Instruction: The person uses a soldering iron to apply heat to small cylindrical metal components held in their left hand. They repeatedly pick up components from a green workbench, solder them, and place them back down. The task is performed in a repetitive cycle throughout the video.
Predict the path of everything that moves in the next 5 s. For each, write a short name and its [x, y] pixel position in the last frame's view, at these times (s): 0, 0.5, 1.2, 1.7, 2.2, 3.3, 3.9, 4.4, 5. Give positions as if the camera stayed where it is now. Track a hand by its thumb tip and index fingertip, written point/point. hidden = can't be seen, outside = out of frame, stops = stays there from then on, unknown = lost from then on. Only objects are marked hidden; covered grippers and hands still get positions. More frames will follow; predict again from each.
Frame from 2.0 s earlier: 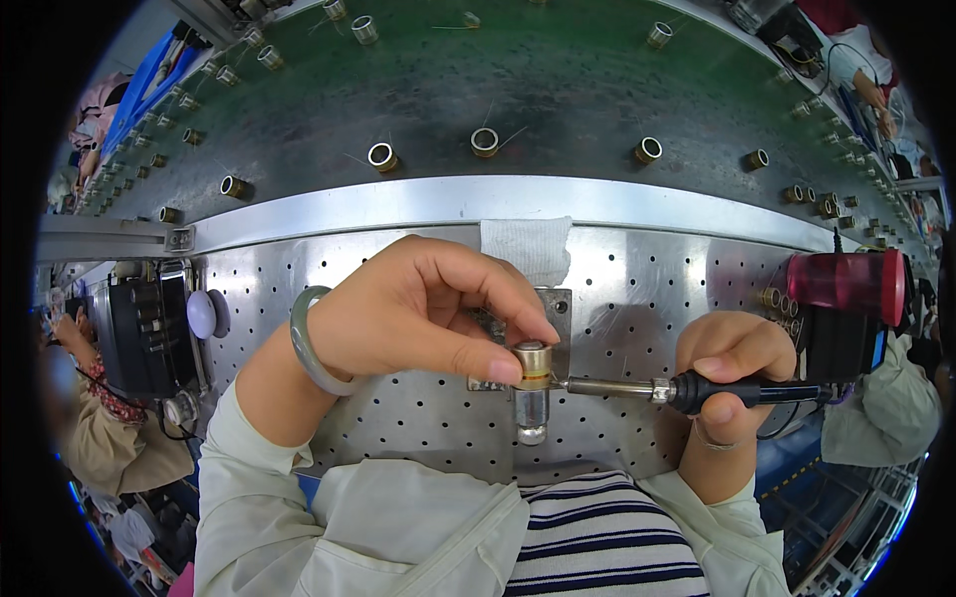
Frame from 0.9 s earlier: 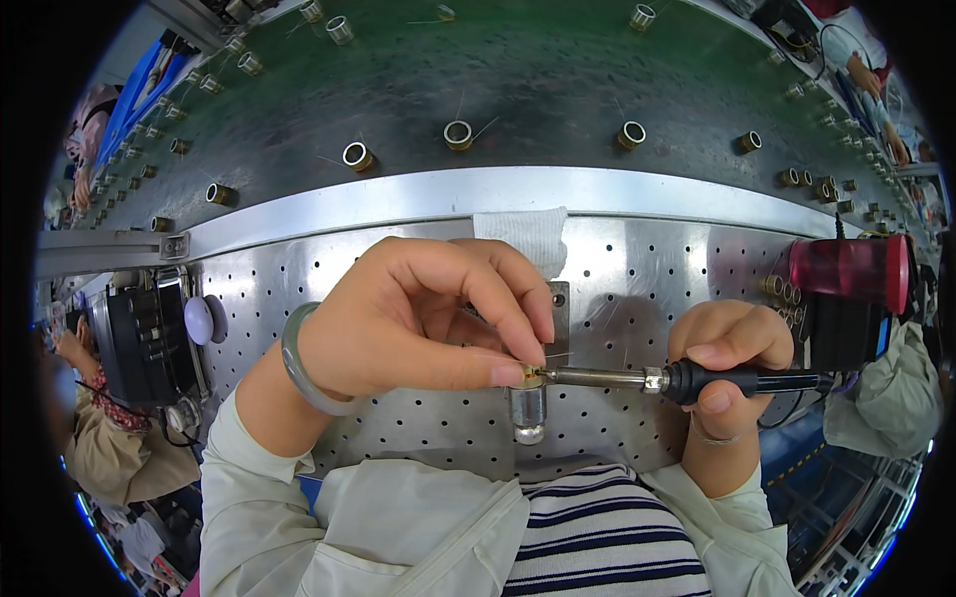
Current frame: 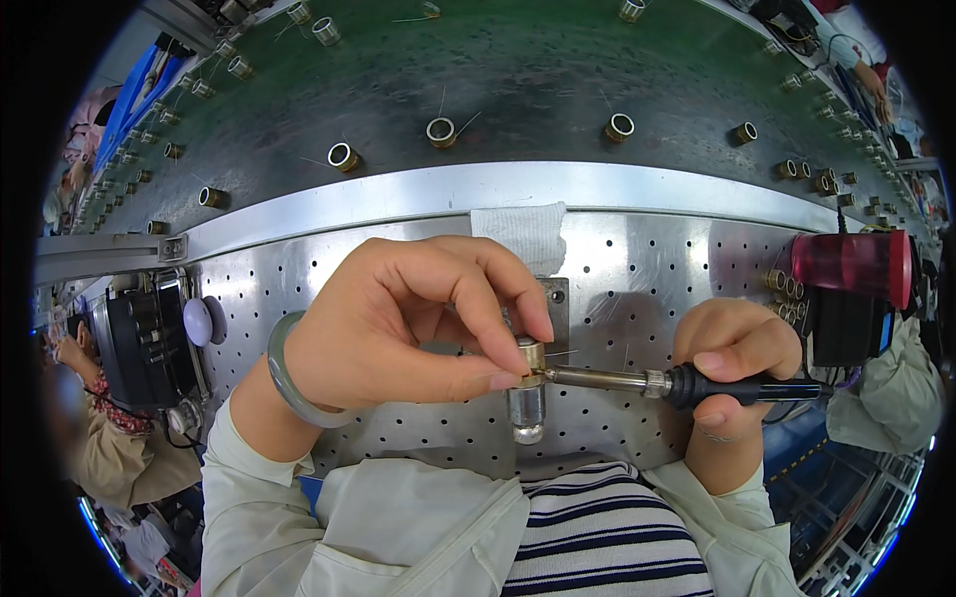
black-handled soldering iron: [683, 385] [682, 384] [679, 381] [677, 385] [684, 377] [696, 375] [705, 367] [735, 339] [710, 327]
small metal cylinder with coil: [527, 360] [526, 359] [523, 357] [522, 354] [528, 353] [525, 351] [534, 348] [310, 109] [206, 80]
left hand: [510, 392]/[512, 361] [505, 391]/[507, 363] [511, 352]/[549, 327] [506, 374]/[550, 321] [504, 382]/[545, 322] [504, 381]/[550, 321] [510, 375]/[556, 319] [305, 124]/[308, 99] [210, 106]/[198, 80]
right hand: [675, 417]/[703, 366] [675, 416]/[706, 367] [673, 411]/[703, 366] [670, 415]/[700, 371] [677, 408]/[707, 357] [694, 404]/[715, 354] [705, 387]/[726, 344] [757, 356]/[758, 318] [720, 336]/[729, 304]

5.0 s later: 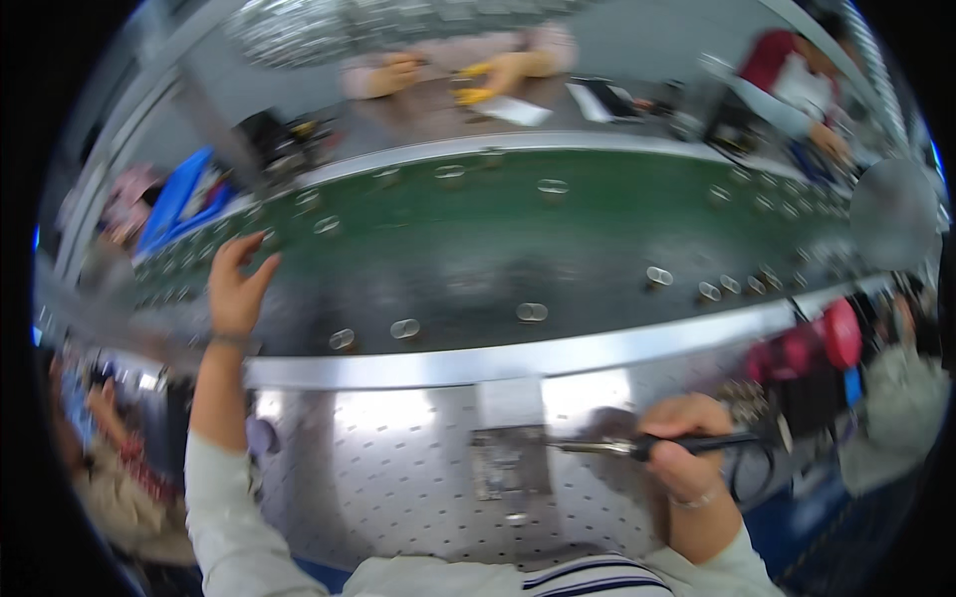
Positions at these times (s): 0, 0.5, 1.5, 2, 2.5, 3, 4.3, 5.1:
black-handled soldering iron: [645, 446] [744, 444] [652, 448] [630, 482] [628, 482] [628, 481] [640, 473] [639, 475]
small metal cylinder with coil: [659, 278] [659, 278] [522, 472] [521, 471] [521, 470] [525, 469] [531, 467] [535, 467]
left hand: [273, 263]/[262, 236] [639, 282]/[648, 253] [507, 484]/[536, 455] [512, 483]/[531, 448] [508, 490]/[508, 472] [511, 486]/[522, 462] [522, 480]/[542, 447] [520, 489]/[520, 468]
right hand: [652, 451]/[661, 428] [758, 443]/[755, 430] [660, 449]/[670, 433] [632, 493]/[644, 464] [628, 500]/[642, 464] [627, 501]/[641, 467] [644, 487]/[655, 453] [640, 494]/[650, 457]

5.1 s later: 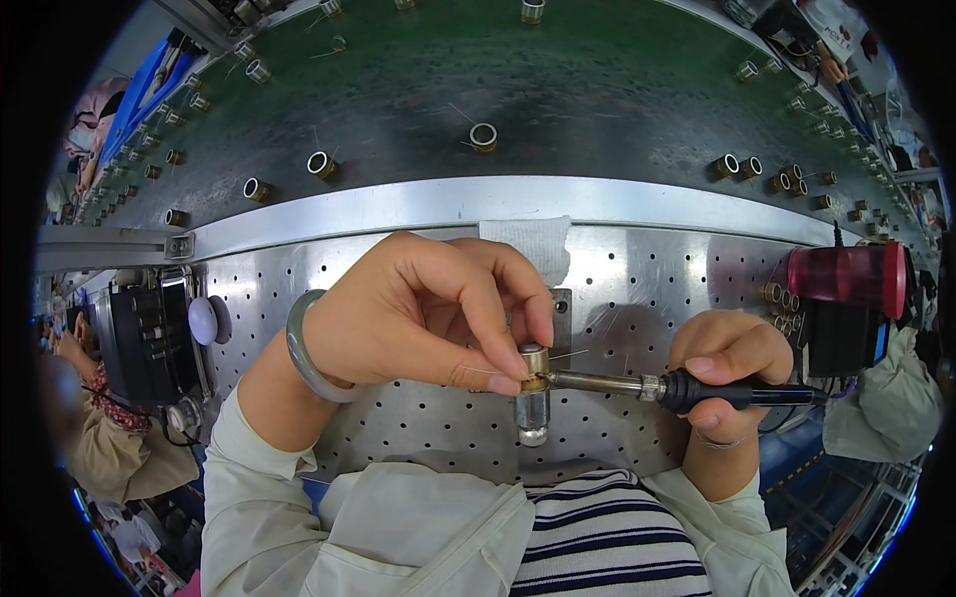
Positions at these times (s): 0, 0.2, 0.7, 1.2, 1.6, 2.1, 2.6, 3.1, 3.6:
black-handled soldering iron: [677, 391] [677, 392] [681, 392] [689, 387] [698, 391] [716, 375] [781, 375] [805, 366] [719, 363]
small metal cylinder with coil: [532, 366] [530, 366] [536, 364] [539, 363] [545, 360] [220, 120] hidden hidden hidden
small metal cylinder with coil: [724, 166] [724, 166] [724, 166] [724, 166] [724, 166] [724, 166] [724, 166] [710, 165] [549, 363]
left hand: [505, 397]/[507, 364] [506, 383]/[535, 342] [512, 383]/[554, 335] [512, 384]/[559, 333] [520, 380]/[561, 334] [229, 125]/[213, 116] [624, 112]/[627, 69] [707, 175]/[701, 162] [528, 373]/[571, 334]
right hand: [673, 418]/[697, 368] [671, 419]/[696, 369] [675, 418]/[702, 374] [684, 413]/[709, 367] [691, 420]/[718, 375] [720, 397]/[739, 353] [780, 391]/[799, 358] [806, 385]/[819, 349] [725, 375]/[741, 341]

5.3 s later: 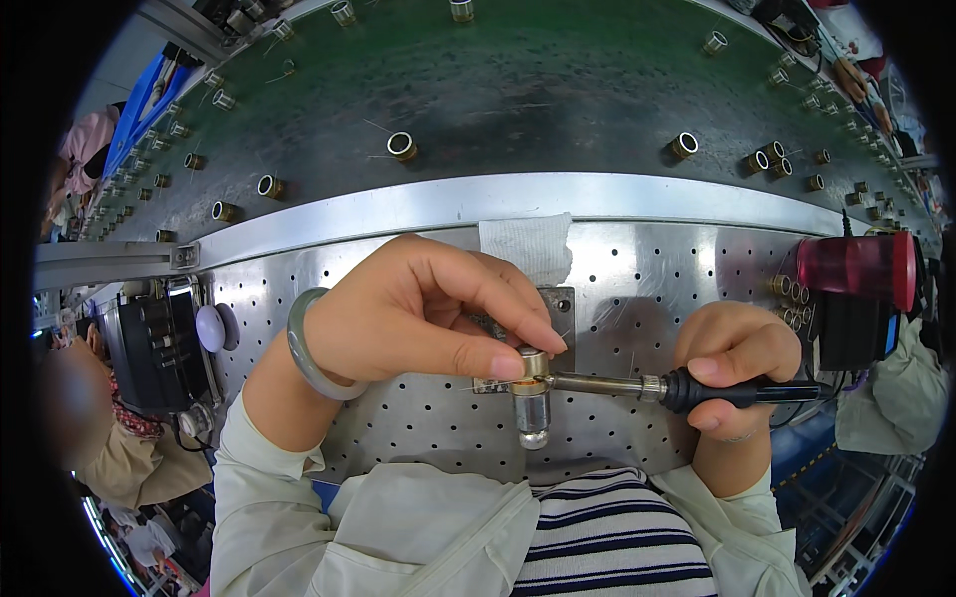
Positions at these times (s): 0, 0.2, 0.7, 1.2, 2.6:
black-handled soldering iron: [678, 390] [681, 392] [703, 383] [692, 386] [704, 383]
small metal cylinder with coil: [530, 367] [530, 368] [532, 358] [545, 366] [563, 364]
left hand: [506, 380]/[546, 336] [509, 392]/[550, 335] [496, 391]/[551, 307] [526, 387]/[532, 349] [539, 388]/[557, 355]
right hand: [676, 421]/[700, 374] [684, 418]/[704, 373] [706, 404]/[728, 355] [692, 413]/[718, 360] [697, 417]/[722, 366]

